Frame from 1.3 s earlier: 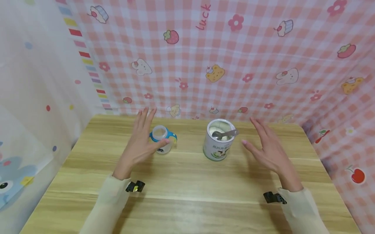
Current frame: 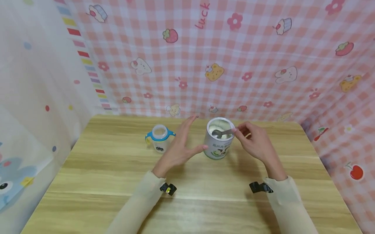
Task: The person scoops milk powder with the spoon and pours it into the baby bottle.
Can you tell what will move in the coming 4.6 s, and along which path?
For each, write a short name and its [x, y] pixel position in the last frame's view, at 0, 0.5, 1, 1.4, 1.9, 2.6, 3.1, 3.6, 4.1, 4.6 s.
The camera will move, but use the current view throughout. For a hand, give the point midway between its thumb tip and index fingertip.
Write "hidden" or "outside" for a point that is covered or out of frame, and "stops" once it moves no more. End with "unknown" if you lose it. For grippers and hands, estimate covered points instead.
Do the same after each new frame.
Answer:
left hand: [200, 130] [206, 131] [213, 134] stops
right hand: [231, 130] [231, 131] [233, 131] [232, 130] [231, 128] [229, 128] [223, 131] [221, 134] [220, 133] [223, 131]

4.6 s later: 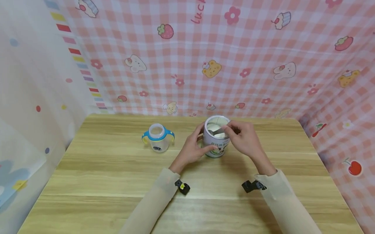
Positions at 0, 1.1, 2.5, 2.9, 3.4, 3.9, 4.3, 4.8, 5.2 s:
metal measuring spoon: [218, 131] [226, 125] [229, 125] [228, 127] [228, 126] [227, 124] [225, 121] [219, 119] [211, 118]
left hand: [211, 133] [211, 133] [211, 133] [211, 133] [211, 133] [210, 132] [204, 127] [193, 121] [181, 119]
right hand: [221, 129] [235, 125] [238, 125] [238, 125] [239, 125] [239, 125] [236, 122] [230, 119] [223, 118]

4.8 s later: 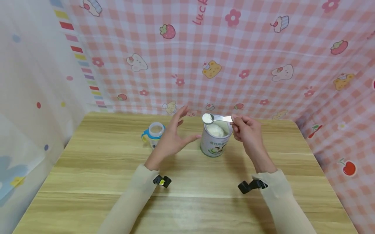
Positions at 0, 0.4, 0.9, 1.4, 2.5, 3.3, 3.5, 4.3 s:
metal measuring spoon: [218, 118] [210, 118] [200, 117] [192, 117] [170, 121] [165, 125] stops
left hand: [193, 120] [181, 118] [164, 119] [158, 124] [157, 133] stops
right hand: [229, 118] [222, 117] [213, 117] [205, 117] [182, 122] [175, 124] [175, 125] [170, 127]

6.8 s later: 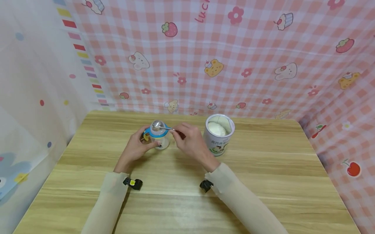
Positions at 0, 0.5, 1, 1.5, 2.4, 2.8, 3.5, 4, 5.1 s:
metal measuring spoon: [164, 127] [165, 127] [165, 127] [168, 125] [181, 119] [193, 116] [215, 114] [224, 119] [224, 123]
left hand: [159, 133] [159, 133] [159, 133] [159, 134] [158, 122] [163, 119] [182, 120] [194, 124] [211, 129]
right hand: [171, 132] [171, 131] [172, 131] [176, 127] [192, 121] [203, 118] [225, 116] [233, 119] [228, 123]

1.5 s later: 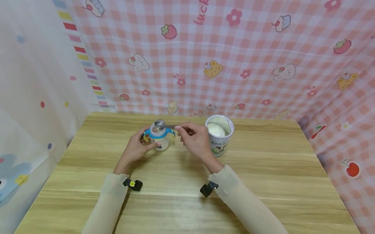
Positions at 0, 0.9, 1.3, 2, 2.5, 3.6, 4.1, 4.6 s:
metal measuring spoon: [168, 126] [181, 120] [192, 117] [214, 115] [223, 119] [223, 124] [222, 125] [217, 124]
left hand: [158, 135] [157, 123] [163, 120] [181, 120] [194, 125] [210, 130] stops
right hand: [175, 128] [191, 122] [202, 119] [224, 117] [232, 119] [228, 123] [224, 124] [220, 124]

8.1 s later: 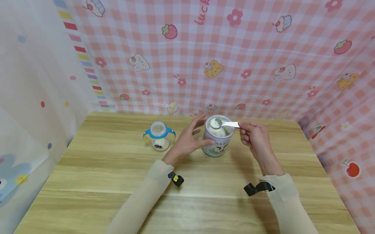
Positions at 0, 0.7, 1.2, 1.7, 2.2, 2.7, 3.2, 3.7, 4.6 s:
metal measuring spoon: [225, 124] [215, 120] [204, 119] [194, 118] [181, 118] [171, 120] [167, 124] [164, 127] [164, 129]
left hand: [208, 127] [191, 118] [176, 119] [163, 121] [158, 127] [157, 130] [160, 134] stops
right hand: [236, 125] [227, 121] [216, 119] [206, 117] [194, 118] [183, 119] [176, 123] [173, 125] [170, 134]

